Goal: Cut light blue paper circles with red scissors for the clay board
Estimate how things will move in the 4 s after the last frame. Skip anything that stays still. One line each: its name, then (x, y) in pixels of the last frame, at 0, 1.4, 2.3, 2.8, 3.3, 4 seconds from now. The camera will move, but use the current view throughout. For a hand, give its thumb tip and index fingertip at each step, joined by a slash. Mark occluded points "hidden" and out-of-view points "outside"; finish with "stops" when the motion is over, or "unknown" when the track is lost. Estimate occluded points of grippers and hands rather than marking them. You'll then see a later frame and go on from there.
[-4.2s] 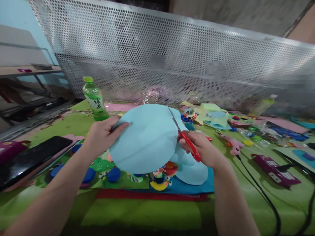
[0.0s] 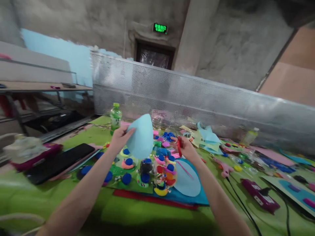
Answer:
light blue paper circle: (140, 136) (152, 136) (157, 140) stops
red-handled scissors: (179, 144) (182, 150) stops
left hand: (134, 129)/(132, 135) (141, 133)/(138, 139) (147, 135)/(143, 142) stops
right hand: (172, 146)/(176, 142) (181, 149)/(174, 154) (179, 148)/(177, 159) stops

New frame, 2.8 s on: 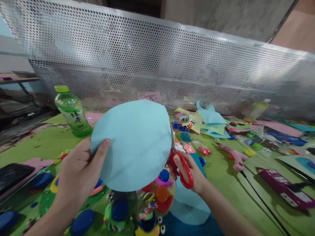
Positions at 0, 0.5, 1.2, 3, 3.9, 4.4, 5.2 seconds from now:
light blue paper circle: (133, 145) (134, 145) (134, 145) (137, 155) (130, 165) (126, 170) (117, 182)
right hand: (172, 153)/(170, 169) (174, 155)/(171, 167) (173, 154)/(174, 166) (176, 152)/(178, 164) (174, 155)/(176, 165) (172, 158)/(175, 168) (170, 163)/(176, 175)

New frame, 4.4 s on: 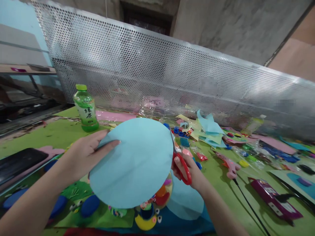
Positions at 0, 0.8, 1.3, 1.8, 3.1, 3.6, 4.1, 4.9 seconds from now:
light blue paper circle: (132, 163) (124, 172) (120, 177) (117, 176) (125, 152) (136, 148) (147, 147) (143, 154)
red-handled scissors: (177, 157) (175, 161) (175, 162) (174, 163) hidden hidden (188, 148) (189, 156)
left hand: (116, 140)/(112, 143) (112, 144)/(111, 146) (111, 147)/(113, 146) (108, 148)/(106, 147) (116, 135)/(114, 141) (121, 133)/(121, 133) (131, 144)/(130, 138) (129, 141)/(128, 137)
right hand: (174, 156)/(175, 166) (171, 160)/(175, 172) (171, 164)/(175, 175) (170, 164)/(176, 173) unknown

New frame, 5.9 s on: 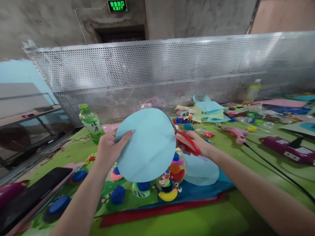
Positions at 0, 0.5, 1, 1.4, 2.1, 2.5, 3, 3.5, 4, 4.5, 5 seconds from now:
light blue paper circle: (146, 145) (147, 146) (144, 144) (144, 144) (144, 144) (145, 145) (145, 148) (145, 150) (144, 155) (143, 156) (143, 159)
left hand: (133, 132)/(129, 134) (134, 132)/(129, 136) (132, 131)/(127, 135) (133, 131)/(128, 136) (132, 131)/(128, 134) (133, 132)/(129, 133) (135, 133)/(131, 134) (136, 135)/(131, 137) (139, 137)/(133, 140) (139, 139)/(134, 139) (140, 141)/(135, 142)
right hand: (174, 135)/(183, 144) (174, 134)/(185, 144) (175, 135)/(182, 146) (174, 136)/(181, 148) (174, 135)/(181, 146) (173, 136)/(181, 146) (173, 138)/(181, 146) (171, 141)/(181, 146) (171, 142)/(182, 147) stops

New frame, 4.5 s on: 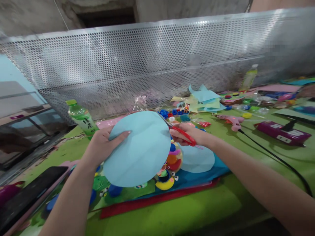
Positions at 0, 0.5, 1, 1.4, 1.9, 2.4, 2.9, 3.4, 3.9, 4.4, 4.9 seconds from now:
light blue paper circle: (138, 149) (138, 152) (136, 162) (132, 160) (133, 166) (133, 171) (135, 172) (132, 184) (131, 189) (132, 189) (130, 191)
red-handled scissors: (176, 130) (176, 131) (178, 133) (177, 134) (177, 137) (177, 138) (176, 139) (177, 142) stops
left hand: (132, 133)/(128, 134) (133, 134)/(128, 136) (132, 137)/(127, 140) (131, 139)/(125, 144) (131, 142)/(127, 145) (133, 143)/(131, 142) (134, 145)/(132, 146) (136, 148)/(135, 147) (137, 150)/(135, 150) stops
right hand: (167, 135)/(178, 138) (168, 134)/(177, 139) (169, 137)/(178, 143) (169, 139)/(180, 143) (170, 142)/(183, 144) (169, 143)/(182, 146) (169, 147)/(181, 148) (170, 150)/(182, 151) (170, 150)/(183, 151) (170, 151)/(181, 152) (170, 153)/(185, 149)

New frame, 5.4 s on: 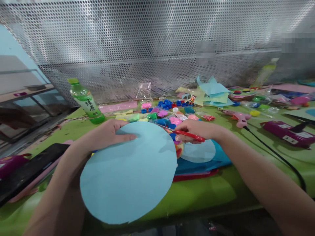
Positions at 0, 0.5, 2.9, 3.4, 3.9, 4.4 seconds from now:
light blue paper circle: (129, 172) (132, 174) (135, 120) (132, 113) (148, 116) (151, 116)
red-handled scissors: (179, 132) (179, 134) hidden (186, 104) (184, 109) (190, 104)
left hand: (138, 136)/(135, 136) (141, 138)/(139, 137) (116, 104)/(118, 109) (112, 99)/(114, 104) (129, 107)/(129, 108) (132, 109)/(132, 110)

